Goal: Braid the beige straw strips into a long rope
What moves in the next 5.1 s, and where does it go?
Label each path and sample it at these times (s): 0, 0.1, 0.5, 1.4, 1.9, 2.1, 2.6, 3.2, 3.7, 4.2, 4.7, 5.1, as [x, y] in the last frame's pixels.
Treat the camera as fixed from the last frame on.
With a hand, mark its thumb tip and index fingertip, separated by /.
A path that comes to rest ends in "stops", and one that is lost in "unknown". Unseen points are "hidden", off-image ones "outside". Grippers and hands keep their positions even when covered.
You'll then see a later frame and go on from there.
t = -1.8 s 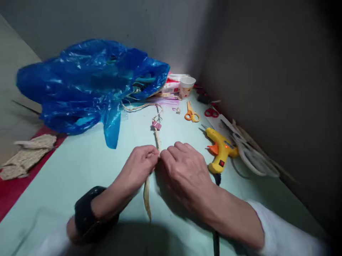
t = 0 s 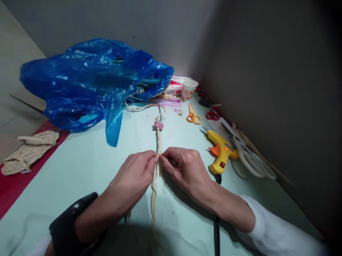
loose beige straw strip: [258, 152] [258, 152] [258, 152] [258, 152] [258, 152] [258, 152] [258, 152] [237, 133] [241, 133] [267, 131] [202, 174] [188, 171]
right hand: [165, 159]/[164, 165] [165, 158]/[164, 165] [163, 156]/[158, 164] [167, 156]/[163, 161] [168, 160]/[168, 155] [170, 161]/[166, 156] [175, 166]/[169, 160] [227, 132]/[233, 132] [240, 128]/[237, 131] [272, 109]/[254, 105] [178, 156]/[175, 154] [168, 153]/[162, 148]

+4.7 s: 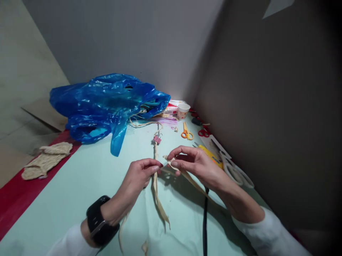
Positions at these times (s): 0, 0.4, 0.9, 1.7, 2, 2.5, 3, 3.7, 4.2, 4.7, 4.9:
loose beige straw strip: [190, 178] [181, 177] [184, 189] [186, 194] [187, 197] [186, 176] [181, 204] [189, 194] [190, 187] [166, 178] [166, 179]
left hand: [162, 167]/[163, 167] [162, 166]/[163, 168] [164, 165]/[161, 171] [163, 169]/[162, 170] [162, 171]/[161, 171] [159, 169]/[159, 172] [162, 168]/[159, 171] [160, 164]/[162, 167] [161, 164]/[156, 155] [161, 164]/[158, 162] [162, 164]/[157, 163]
right hand: [173, 163]/[170, 163] [165, 162]/[160, 158] [164, 166]/[161, 157] [164, 169]/[164, 161] [161, 170]/[162, 163] unknown

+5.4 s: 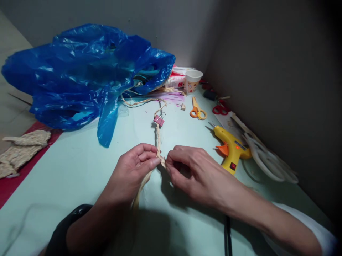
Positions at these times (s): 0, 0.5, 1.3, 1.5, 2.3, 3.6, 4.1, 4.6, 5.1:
loose beige straw strip: [165, 164] [166, 166] [165, 162] [164, 162] [174, 182] hidden [178, 211] [199, 219] [235, 231]
left hand: [165, 157]/[159, 153] [165, 157]/[160, 152] [166, 156]/[160, 152] [170, 160]/[161, 153] [165, 160]/[159, 153] [164, 163]/[156, 167] [165, 165]/[161, 168] [168, 173]/[166, 169] [169, 155]/[166, 166]
right hand: [171, 169]/[175, 178] [171, 166]/[172, 174] [173, 165]/[171, 168] [172, 166]/[174, 172] [164, 161]/[163, 164] [168, 162]/[170, 168] [164, 161]/[169, 167] [166, 160]/[169, 168] [169, 160]/[174, 167]

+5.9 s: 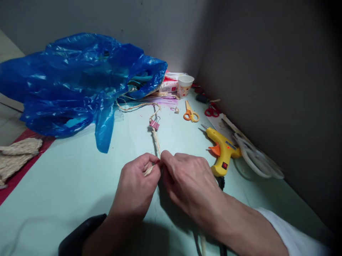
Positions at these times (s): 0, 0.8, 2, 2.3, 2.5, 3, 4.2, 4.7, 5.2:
beige straw braid: [158, 153] [157, 154] [154, 161] [152, 161] [151, 160] [151, 158] [154, 159] [157, 160] [158, 161]
left hand: [163, 167]/[163, 170] [161, 169]/[161, 170] [163, 167]/[155, 167] [159, 167]/[154, 165] [157, 164]/[154, 162] [148, 164]/[152, 164] [156, 162]/[157, 169] [161, 165]/[159, 167] [163, 164]/[156, 172]
right hand: [169, 176]/[163, 170] [164, 177]/[157, 179] [160, 172]/[159, 165] [156, 164]/[154, 170] [153, 163]/[155, 178] [156, 165]/[154, 181] [155, 166]/[150, 183] [163, 167]/[158, 163] [170, 171]/[169, 174]

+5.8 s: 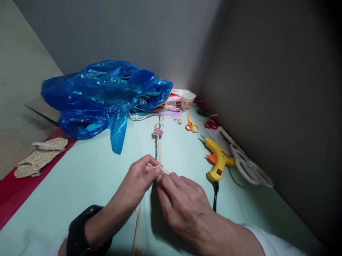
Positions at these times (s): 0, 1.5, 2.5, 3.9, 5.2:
left hand: [164, 165]/[159, 170] [157, 171]/[156, 187] [160, 179]/[165, 179] [164, 173]/[161, 179] [158, 173]/[154, 167]
right hand: [160, 188]/[156, 186] [164, 171]/[170, 185] [159, 169]/[151, 178] [166, 184]/[163, 191] [163, 173]/[156, 185]

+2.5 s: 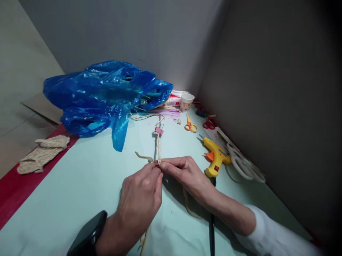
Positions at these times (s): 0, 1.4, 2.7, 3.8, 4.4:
left hand: [161, 174]/[166, 175] [165, 168]/[162, 174] [160, 169]/[156, 163] [161, 187]/[167, 187] [165, 164]/[164, 168]
right hand: [161, 164]/[154, 173] [167, 179]/[165, 185] [164, 169]/[158, 180] [160, 165]/[158, 176] [160, 167]/[156, 170]

